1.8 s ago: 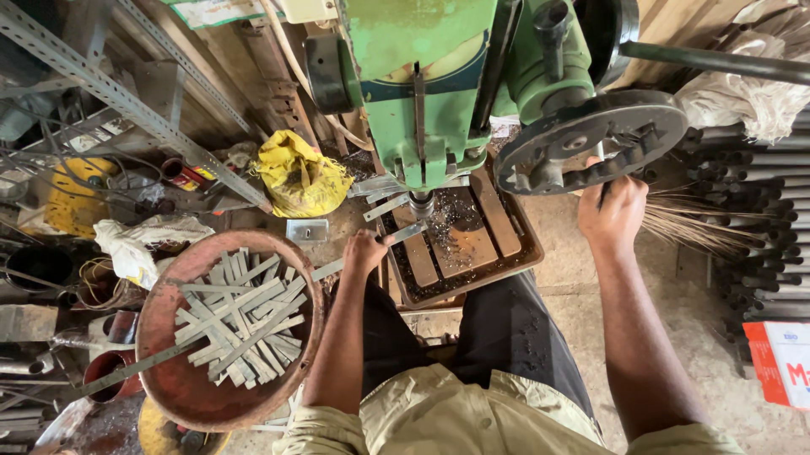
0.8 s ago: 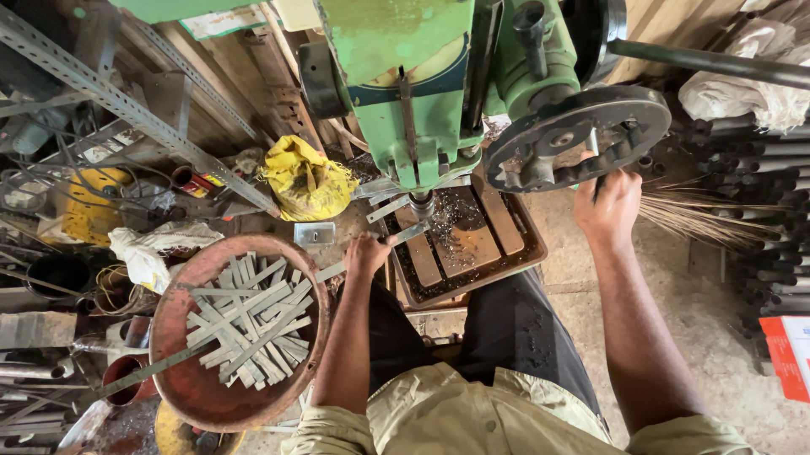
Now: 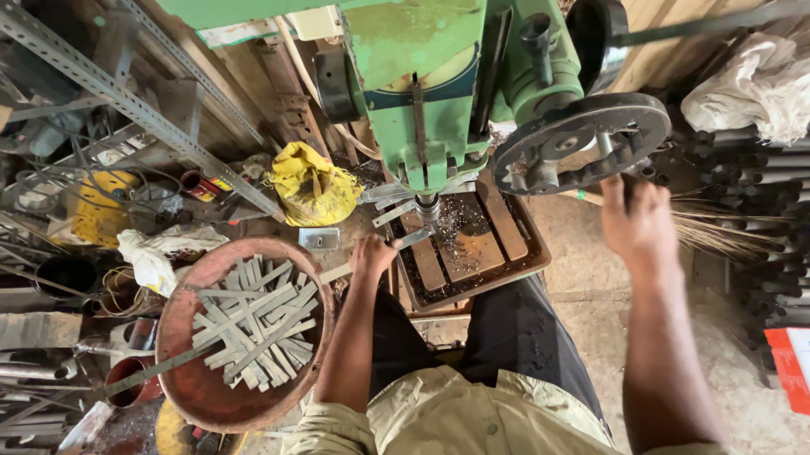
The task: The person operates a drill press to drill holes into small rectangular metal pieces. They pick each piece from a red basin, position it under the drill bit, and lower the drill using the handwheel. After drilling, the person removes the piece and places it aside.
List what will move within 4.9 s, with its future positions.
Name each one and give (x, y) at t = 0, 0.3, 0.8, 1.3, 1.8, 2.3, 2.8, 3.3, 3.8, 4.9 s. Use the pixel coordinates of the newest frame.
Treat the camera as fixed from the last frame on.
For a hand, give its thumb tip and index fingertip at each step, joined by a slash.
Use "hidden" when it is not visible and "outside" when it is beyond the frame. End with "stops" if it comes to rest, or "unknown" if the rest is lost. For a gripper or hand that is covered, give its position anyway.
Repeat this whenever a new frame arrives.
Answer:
flat grey metal strip: (376, 254) (385, 268) (337, 264) (375, 249) stops
drill press feed lever with black hub and spokes: (610, 42) (609, 37) (615, 34) (615, 33) (624, 39) (625, 44) (623, 54) (624, 51) (619, 56) (617, 58)
left hand: (400, 241)/(380, 254) (400, 259)/(394, 260) (346, 266)/(345, 258) (354, 262)/(347, 258) (373, 254)/(349, 256) (373, 254)/(345, 256) (370, 258)/(351, 259) (395, 244)/(381, 246) (396, 242)/(379, 242) (395, 243)/(379, 251)
right hand: (605, 190)/(616, 184) (624, 169)/(654, 186) (622, 171)/(653, 189) (622, 168)/(640, 191) (618, 174)/(622, 193) (614, 196)/(604, 174) (608, 188)/(607, 173) (602, 178)/(606, 177) (598, 173)/(597, 179) (597, 175)/(592, 165)

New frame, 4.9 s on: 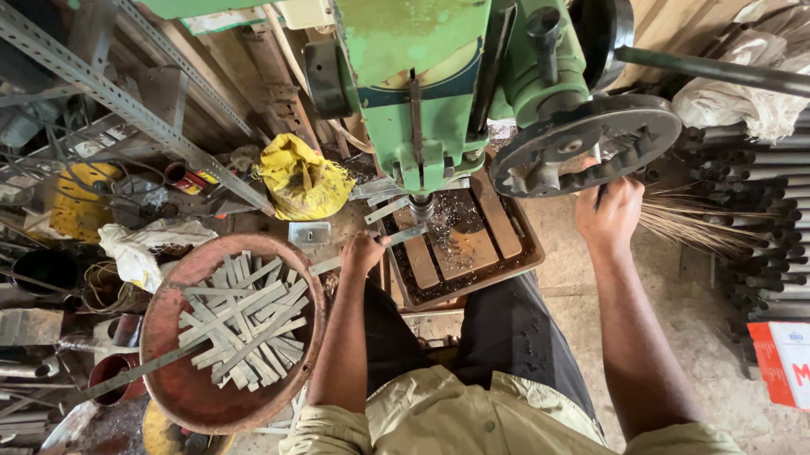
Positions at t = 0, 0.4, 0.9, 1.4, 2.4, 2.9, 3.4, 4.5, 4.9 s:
flat grey metal strip: (259, 339) (259, 339) (259, 339) (259, 339) (259, 339) (272, 310) (326, 263) (369, 260) (369, 256)
drill press feed lever with black hub and spokes: (616, 53) (619, 52) (619, 52) (624, 52) (616, 10) (613, 32) (618, 50) (628, 45) (620, 39)
left hand: (388, 238)/(373, 247) (388, 239)/(372, 244) (390, 236)/(375, 247) (391, 232)/(372, 236) (259, 388)/(255, 386) (284, 315)/(271, 313) (334, 264)/(326, 257) (391, 245)/(377, 245) (395, 247)/(392, 237)
right hand: (594, 171)/(589, 161) (591, 170)/(592, 162) (589, 165)/(593, 162) (588, 171)/(590, 158) (632, 156)/(635, 191) (605, 179)/(607, 183) (610, 194)/(599, 172) (602, 170)/(599, 201) (604, 160)/(602, 203)

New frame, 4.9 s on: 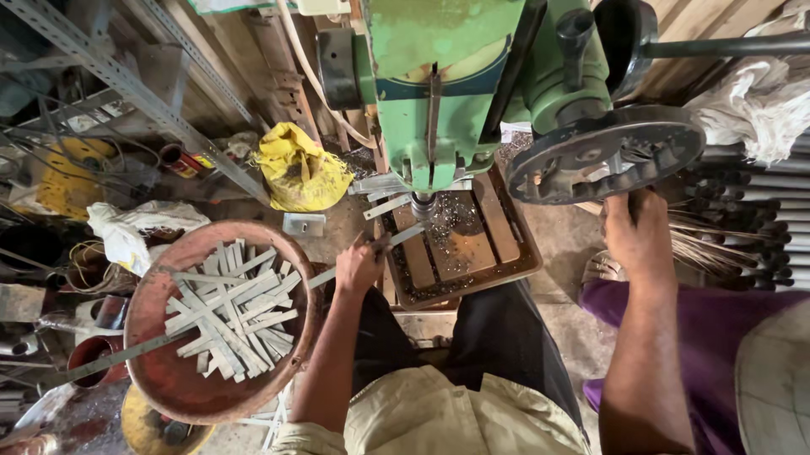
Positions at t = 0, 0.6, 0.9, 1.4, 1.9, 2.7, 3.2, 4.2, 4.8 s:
drill press feed lever with black hub and spokes: (640, 51) (632, 40) (651, 48) (634, 35) (638, 53) (643, 52) (642, 61) (635, 69) (628, 69)
left hand: (391, 247)/(390, 236) (394, 242)/(393, 230) (397, 243)/(395, 231) (395, 247)/(373, 256) (398, 245)/(395, 235) (395, 246)/(392, 236) (393, 246)/(389, 236) (393, 248)/(363, 253) (388, 245)/(361, 244)
right hand: (615, 174)/(608, 216) (622, 180)/(623, 221) (626, 174)/(621, 218) (618, 208)/(611, 175) (617, 206)/(614, 185) (617, 183)/(616, 202) (610, 197)/(607, 177) (601, 185)/(602, 185) (599, 180)/(603, 181)

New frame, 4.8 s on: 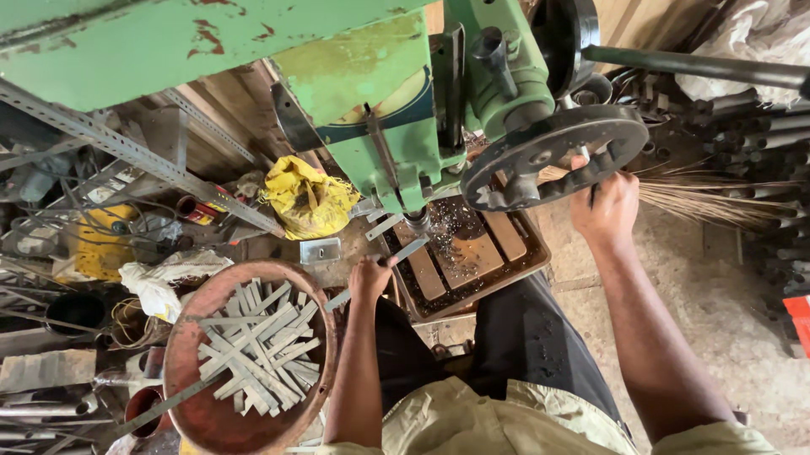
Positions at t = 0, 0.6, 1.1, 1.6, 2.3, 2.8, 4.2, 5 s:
flat grey metal strip: (376, 272) (377, 273) (375, 274) (377, 271) (379, 267) (331, 284) (376, 260) (377, 257)
drill press feed lever with black hub and spokes: (583, 52) (583, 54) (578, 56) (581, 52) (582, 52) (589, 28) (591, 35) (581, 30)
left hand: (396, 258)/(371, 260) (397, 258)/(372, 260) (394, 259)/(370, 264) (396, 255)/(373, 258) (395, 256)/(384, 267) (335, 277)/(327, 275) (346, 268)/(352, 254) (380, 262)/(348, 273)
right hand: (578, 165)/(582, 165) (576, 163)/(581, 168) (578, 170)/(574, 164) (582, 165)/(576, 164) (574, 159)/(578, 175) (613, 176)/(624, 175) (606, 183)/(624, 169) (595, 163)/(605, 175)

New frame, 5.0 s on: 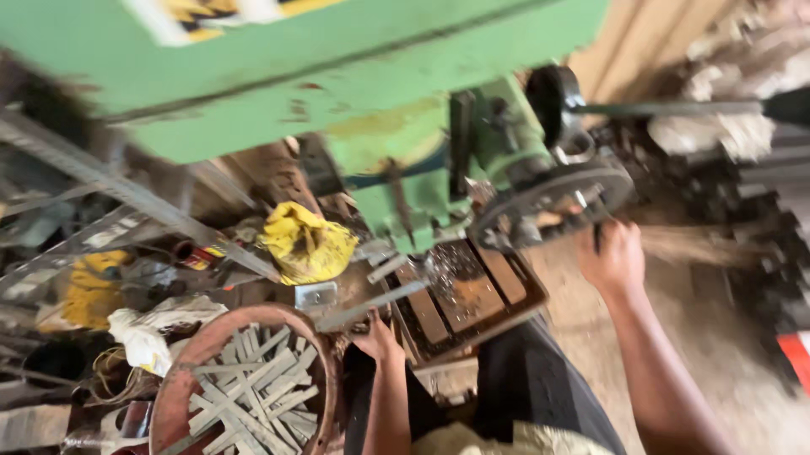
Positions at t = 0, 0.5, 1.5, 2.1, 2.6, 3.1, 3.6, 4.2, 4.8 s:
flat grey metal strip: (372, 305) (388, 300) (372, 305) stops
drill press feed lever with black hub and spokes: (566, 107) (566, 114) (569, 122) (564, 122) (575, 126) (569, 124) (580, 127) (576, 126) (570, 121)
left hand: (375, 310)/(342, 321) (399, 307)/(388, 297) (398, 300)/(375, 309) (396, 296)/(376, 299) (396, 296)/(375, 303) (393, 294)/(375, 293) (398, 296)/(376, 294) (390, 300)/(374, 305) (395, 291)/(374, 301)
right hand: (583, 220)/(593, 232) (589, 227)/(587, 224) (579, 221)/(584, 232) (584, 232)/(578, 224) (578, 223)/(577, 222) (574, 221)/(573, 217) (578, 223)/(575, 223) (571, 220)/(577, 226) (567, 216)/(573, 226)

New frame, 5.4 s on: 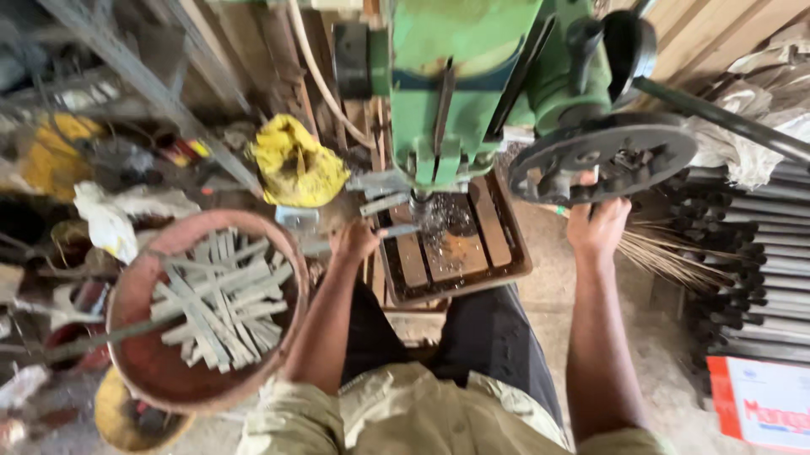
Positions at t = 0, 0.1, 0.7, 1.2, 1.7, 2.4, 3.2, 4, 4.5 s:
flat grey metal strip: (362, 239) (360, 240) (325, 269) hidden hidden hidden hidden hidden hidden
flat grey metal strip: hidden hidden hidden hidden (202, 326) (317, 303) (364, 245) (362, 247) (362, 251)
drill press feed lever with black hub and spokes: (634, 78) (628, 63) (614, 58) (609, 53) (604, 48) (619, 50) (620, 51) (623, 60) (625, 66)
left hand: (389, 232)/(366, 237) (388, 232)/(365, 239) (328, 265)/(324, 269) (213, 332)/(200, 338) (217, 328)/(186, 330) (317, 313)/(310, 298) (385, 235)/(365, 239) (377, 243)/(368, 245) (376, 241)/(372, 238)
right hand: (585, 184)/(591, 180) (596, 188)/(594, 198) (626, 189)/(623, 219) (605, 192)/(605, 221) (604, 185)/(602, 220) (604, 182)/(606, 203) (609, 191)/(605, 214) (603, 184)/(599, 168) (604, 189)/(604, 166)

